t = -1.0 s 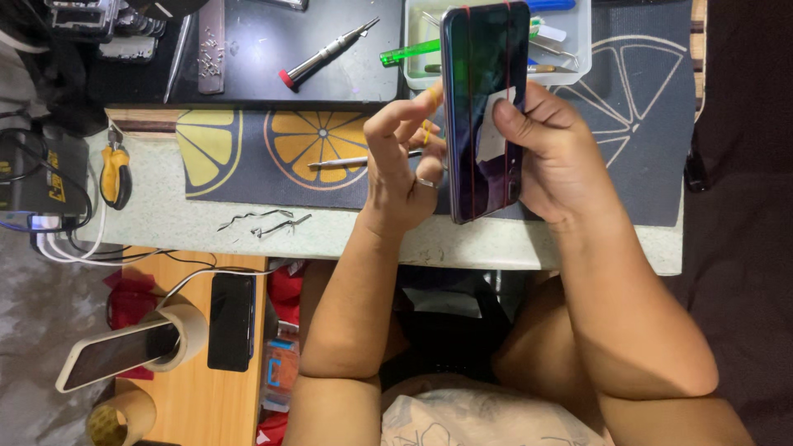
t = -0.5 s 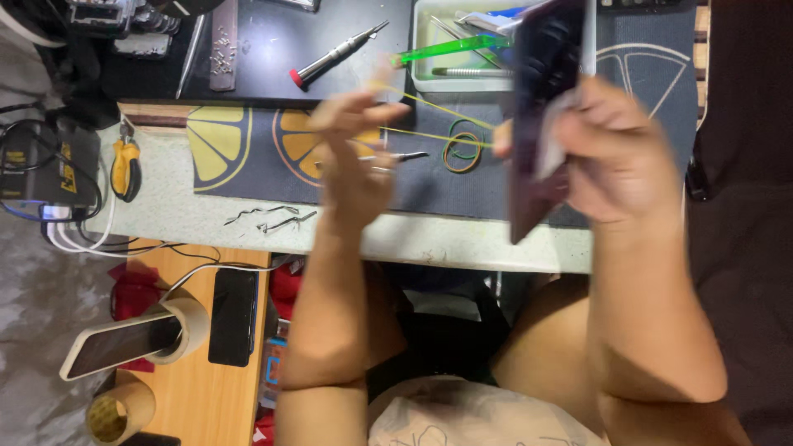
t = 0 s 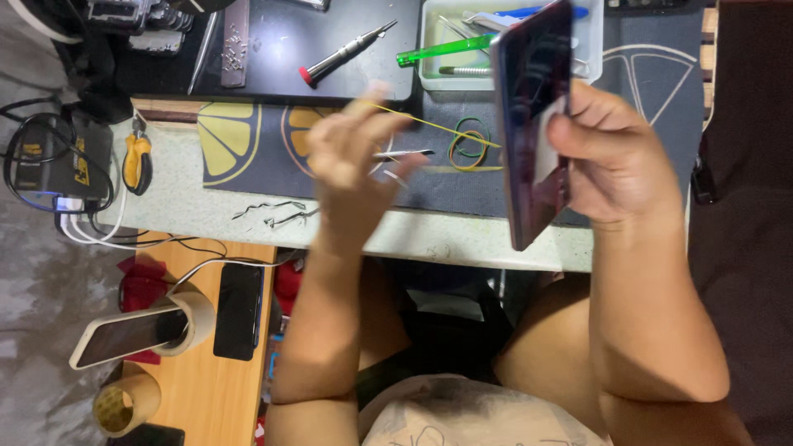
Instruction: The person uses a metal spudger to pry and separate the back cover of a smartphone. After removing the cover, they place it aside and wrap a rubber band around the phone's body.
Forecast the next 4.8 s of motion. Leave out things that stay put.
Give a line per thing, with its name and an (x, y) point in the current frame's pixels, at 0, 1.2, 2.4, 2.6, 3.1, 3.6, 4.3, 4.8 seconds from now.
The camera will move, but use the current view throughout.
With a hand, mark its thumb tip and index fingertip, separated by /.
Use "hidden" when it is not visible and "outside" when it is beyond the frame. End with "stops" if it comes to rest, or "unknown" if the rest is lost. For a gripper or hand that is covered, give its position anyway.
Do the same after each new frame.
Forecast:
teal and purple smartphone: (535, 124) (506, 103) (489, 112) (493, 110) (510, 94) (476, 156) (468, 166) (473, 171)
yellow rubber band: (440, 126) (410, 100) (404, 82) (414, 86) (413, 64) (435, 90) (428, 120) (433, 122)
left hand: (425, 159)/(399, 121) (373, 105)/(364, 91) (320, 106)/(328, 89) (317, 112)/(330, 87) (374, 98)/(280, 49) (466, 122)/outside (461, 109)/(467, 59) (463, 117)/(471, 102)
right hand: (549, 127)/(528, 113) (514, 118)/(512, 99) (498, 113)/(494, 95) (504, 109)/(501, 99) (513, 101)/(513, 80) (490, 168)/(489, 155) (475, 173)/(473, 160) (474, 175)/(471, 164)

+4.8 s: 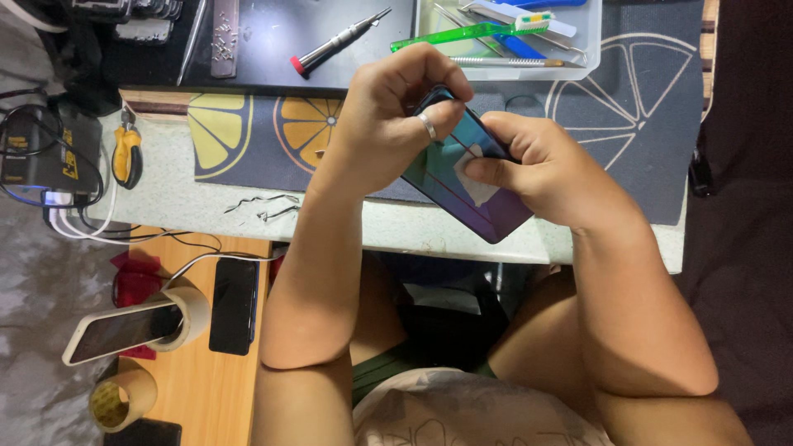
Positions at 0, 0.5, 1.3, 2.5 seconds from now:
teal and purple smartphone: (466, 167) (557, 65) (504, 144) (626, 66)
yellow rubber band: (424, 118) outside (560, 216) (580, 139)
left hand: (454, 112)/(462, 96) (470, 120)/(455, 80) (455, 93)/(465, 68) (462, 129)/(456, 125)
right hand: (466, 171)/(464, 160) (581, 48)/(569, 33) (675, 106)/(537, 105) (661, 34)/(657, 20)

